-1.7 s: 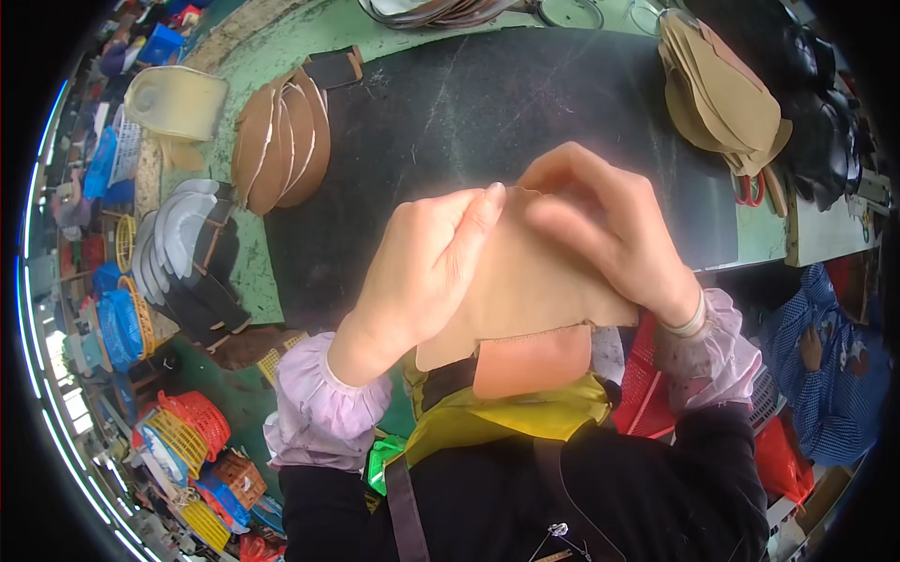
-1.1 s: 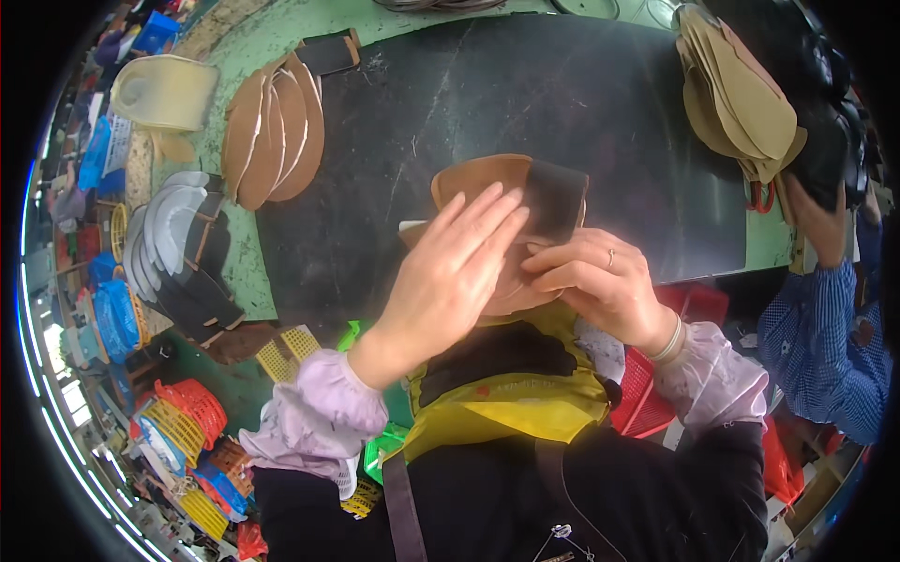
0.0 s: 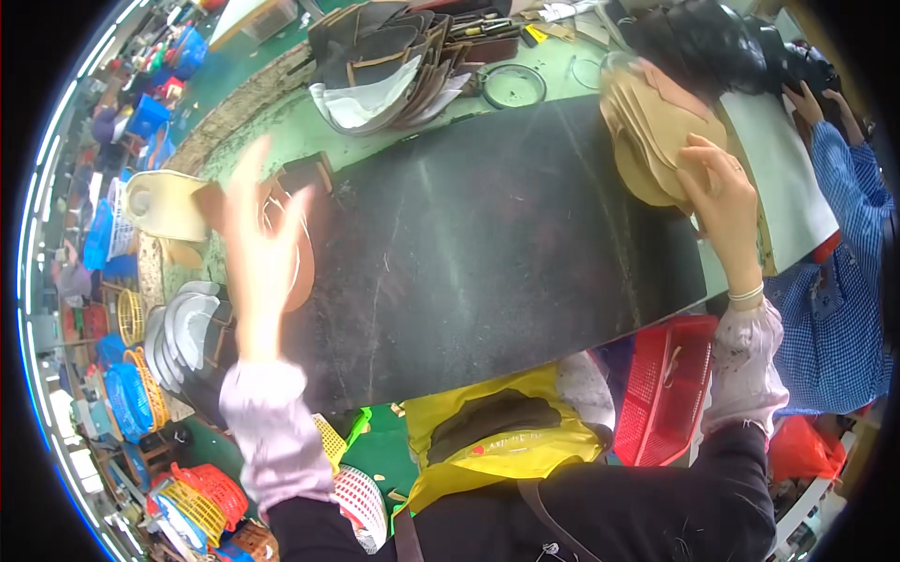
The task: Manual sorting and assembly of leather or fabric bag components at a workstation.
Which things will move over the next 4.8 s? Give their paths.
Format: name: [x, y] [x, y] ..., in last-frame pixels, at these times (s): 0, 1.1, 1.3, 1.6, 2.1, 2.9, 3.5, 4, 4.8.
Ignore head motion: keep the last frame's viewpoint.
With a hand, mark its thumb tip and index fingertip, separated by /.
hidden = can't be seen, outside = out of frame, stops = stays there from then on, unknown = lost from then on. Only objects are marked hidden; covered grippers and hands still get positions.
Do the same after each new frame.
tan and brown layered leather piece: [246, 225] [231, 269] stops
tan lining with orange tab: [678, 124] [464, 318] [444, 356] [517, 389] [490, 333] [489, 332] [459, 355] [472, 384] [480, 403]
black and brown leather piece with white stiffener: hidden [392, 270] [392, 270] [392, 270] [392, 270] [392, 270] [432, 307] [448, 306] [451, 330]
left hand: [297, 195]/[263, 146] [415, 325]/[422, 291] [390, 363]/[405, 335] [461, 374]/[480, 383] [421, 317]/[416, 330] [454, 406]/[433, 340] [430, 359]/[416, 303] [453, 335]/[438, 320] [466, 350]/[474, 325]
right hand: [684, 174]/[690, 155] [559, 359]/[558, 338] [685, 381]/[699, 382] [571, 379]/[570, 361] [540, 284]/[547, 287] [563, 352]/[534, 324] [496, 308]/[465, 245] [484, 333]/[502, 312] [475, 340]/[457, 337]

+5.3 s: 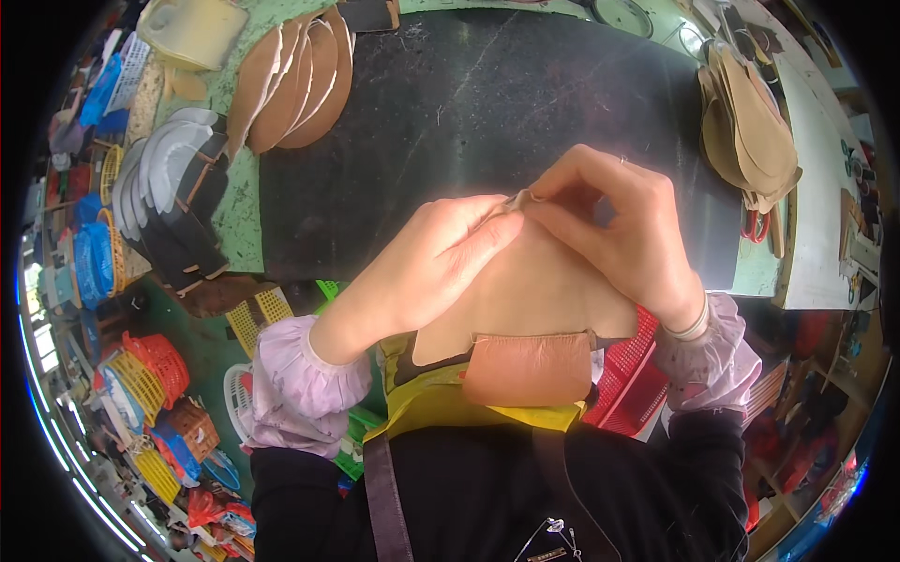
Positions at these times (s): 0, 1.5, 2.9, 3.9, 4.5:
stack of brown leather pieces: [302, 81] [302, 81] [302, 81] outside [813, 158]
black and brown leather piece with white stiffener: hidden [531, 231] [270, 91] hidden hidden
left hand: [516, 217]/[518, 234] [498, 223]/[505, 130] [231, 92]/[213, 74] unknown
right hand: [542, 213]/[544, 190] [561, 306]/[537, 280] [491, 120]/[466, 102] [804, 43]/[780, 13] [832, 179]/[844, 187]

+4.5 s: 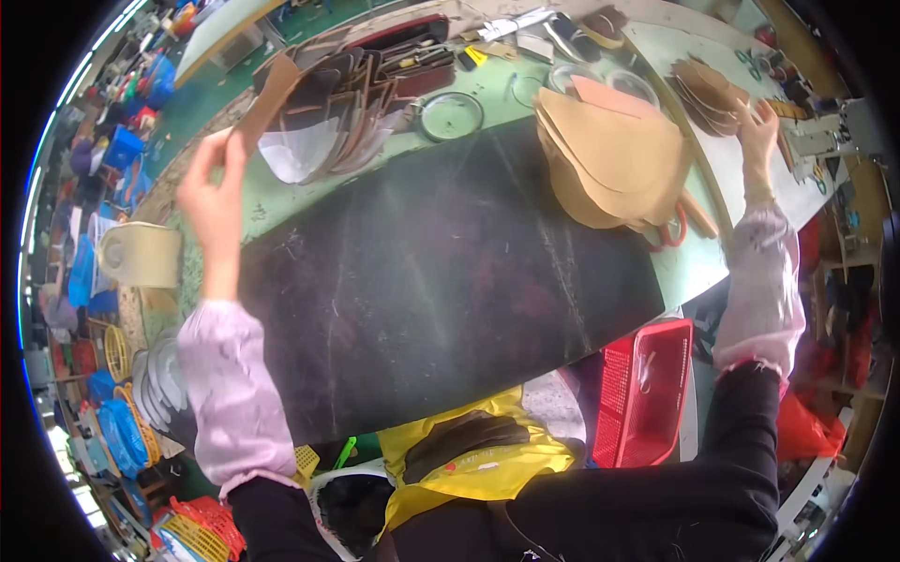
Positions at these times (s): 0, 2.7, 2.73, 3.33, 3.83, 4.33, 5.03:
black and brown leather piece with white stiffener: [267, 105] [328, 282] [327, 277] [373, 349] [385, 352] [379, 377] [369, 373]
tan lining with orange tab: [619, 148] [434, 301] [423, 299] [475, 347] [485, 385] [491, 395] [484, 385]
left hand: [236, 146]/[236, 138] [381, 419]/[335, 349] [384, 434]/[331, 358] [389, 367]/[379, 349] [408, 376]/[410, 352] [406, 375]/[410, 346] [399, 364]/[411, 365]
right hand: [735, 103]/[751, 99] [463, 343]/[452, 336] [449, 356]/[439, 349] [411, 358]/[409, 330] [408, 353]/[422, 340] [435, 375]/[410, 370] [413, 343]/[410, 327]

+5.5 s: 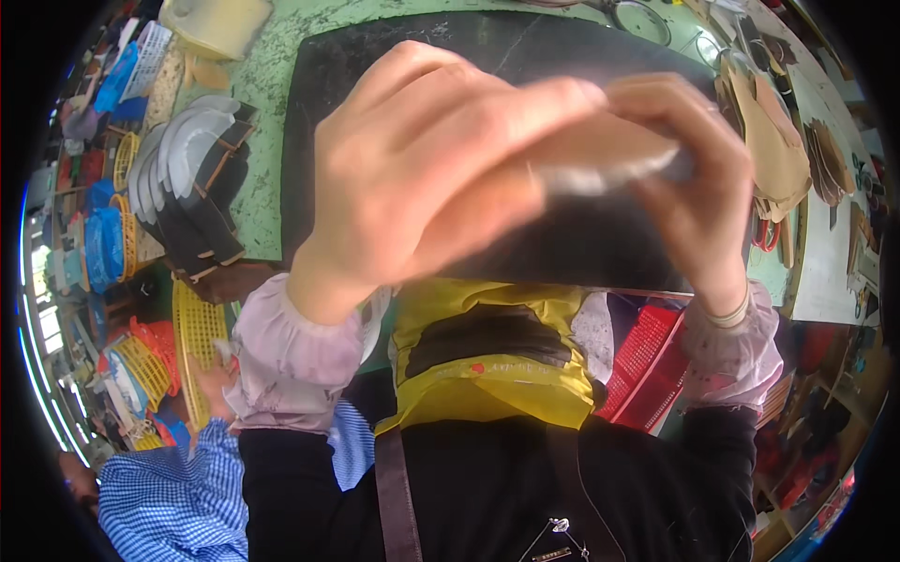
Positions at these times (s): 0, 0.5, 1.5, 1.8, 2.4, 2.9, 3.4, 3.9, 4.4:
black and brown leather piece with white stiffener: [598, 152] [550, 211] [827, 149] stops
black and brown leather piece with white stiffener: hidden hidden outside [492, 128] [443, 89] stops
tan lining with orange tab: hidden [769, 127] [759, 139] [756, 122] [805, 159] [620, 216] [520, 191] [519, 198] [511, 198]
left hand: [535, 186]/[543, 121] [525, 230]/[540, 151] outside [559, 239]/[568, 163] [656, 305]/[674, 274] [571, 204]/[590, 193] [453, 163]/[455, 161] [453, 172]/[439, 176] [470, 265]/[454, 165]
right hand: [599, 155]/[593, 106] [577, 251]/[557, 225] [750, 171]/[768, 139] [782, 165]/[777, 160] [837, 160]/[830, 152] [694, 250]/[688, 193] [590, 162]/[589, 167] [581, 180]/[597, 187] [589, 248]/[580, 190]

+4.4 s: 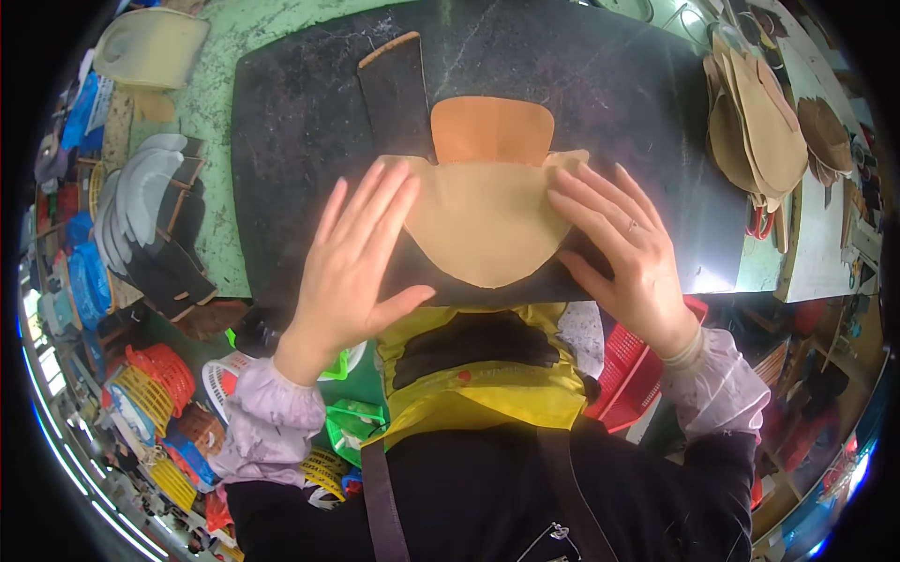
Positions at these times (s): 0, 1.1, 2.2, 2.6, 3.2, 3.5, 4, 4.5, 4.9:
black and brown leather piece with white stiffener: [395, 98] [529, 155] [556, 194] [828, 139] [832, 138] [832, 138] [825, 136] hidden [681, 122]
tan lining with orange tab: [485, 204] [510, 255] hidden hidden hidden hidden hidden hidden [582, 104]
bunch of black and white leather pieces: hidden outside outside outside outside [471, 8] outside [516, 9] [516, 9]
left hand: [445, 290]/[418, 180] [481, 148]/[462, 189] [498, 174]/[500, 87] outside [459, 95]/[487, 51] [443, 74]/[465, 38] [438, 46]/[454, 45] [527, 52]/outside [557, 215]/[607, 173]
right hand: [572, 256]/[560, 197] [555, 199]/[582, 185] [596, 232]/[583, 200] [837, 184]/[839, 154] [773, 164]/[774, 152] [787, 153]/[772, 146] [817, 120]/[834, 110] [813, 94]/[831, 96] [622, 223]/[628, 179]

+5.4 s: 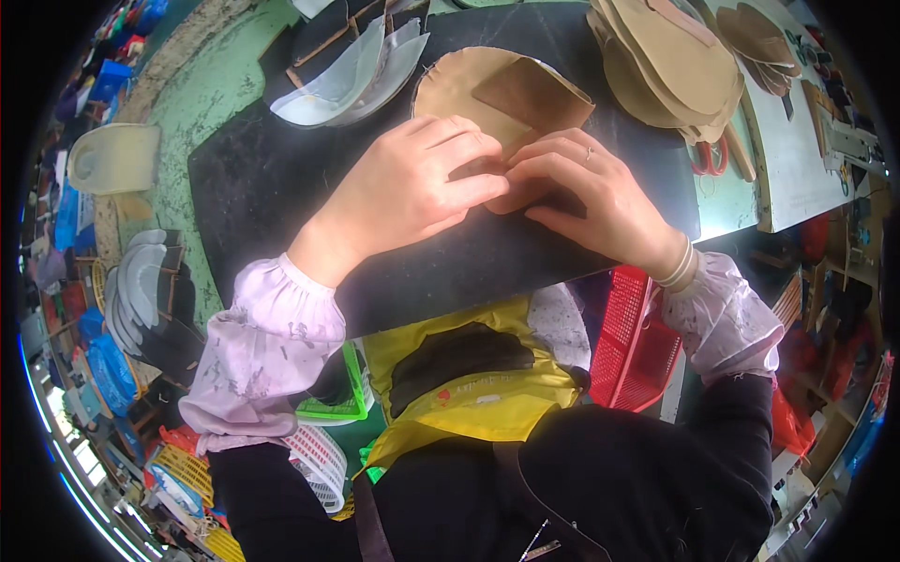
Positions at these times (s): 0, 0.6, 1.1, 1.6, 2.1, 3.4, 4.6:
black and brown leather piece with white stiffener: [532, 96] [530, 87] [530, 100] [540, 108] [565, 90] hidden hidden
tan lining with orange tab: [475, 107] [472, 99] [467, 108] [481, 128] hidden hidden hidden
black and brown leather piece with white stiffener: hidden hidden hidden hidden [332, 37] [396, 239] [306, 180]
tan lining with orange tab: [675, 53] [675, 53] [675, 53] [675, 53] [675, 53] [789, 24] [409, 256]
left hand: [466, 195]/[492, 183] [486, 170]/[496, 140] [468, 187]/[498, 151] [460, 257]/[515, 220] [448, 152]/[454, 108] [463, 344]/[440, 212] [331, 240]/[333, 249]
right hand: [544, 214]/[523, 177] [527, 155]/[533, 149] [534, 194]/[524, 175] [635, 160]/[604, 122] [592, 155]/[586, 108] [790, 34]/[772, 10] [478, 201]/[484, 202]

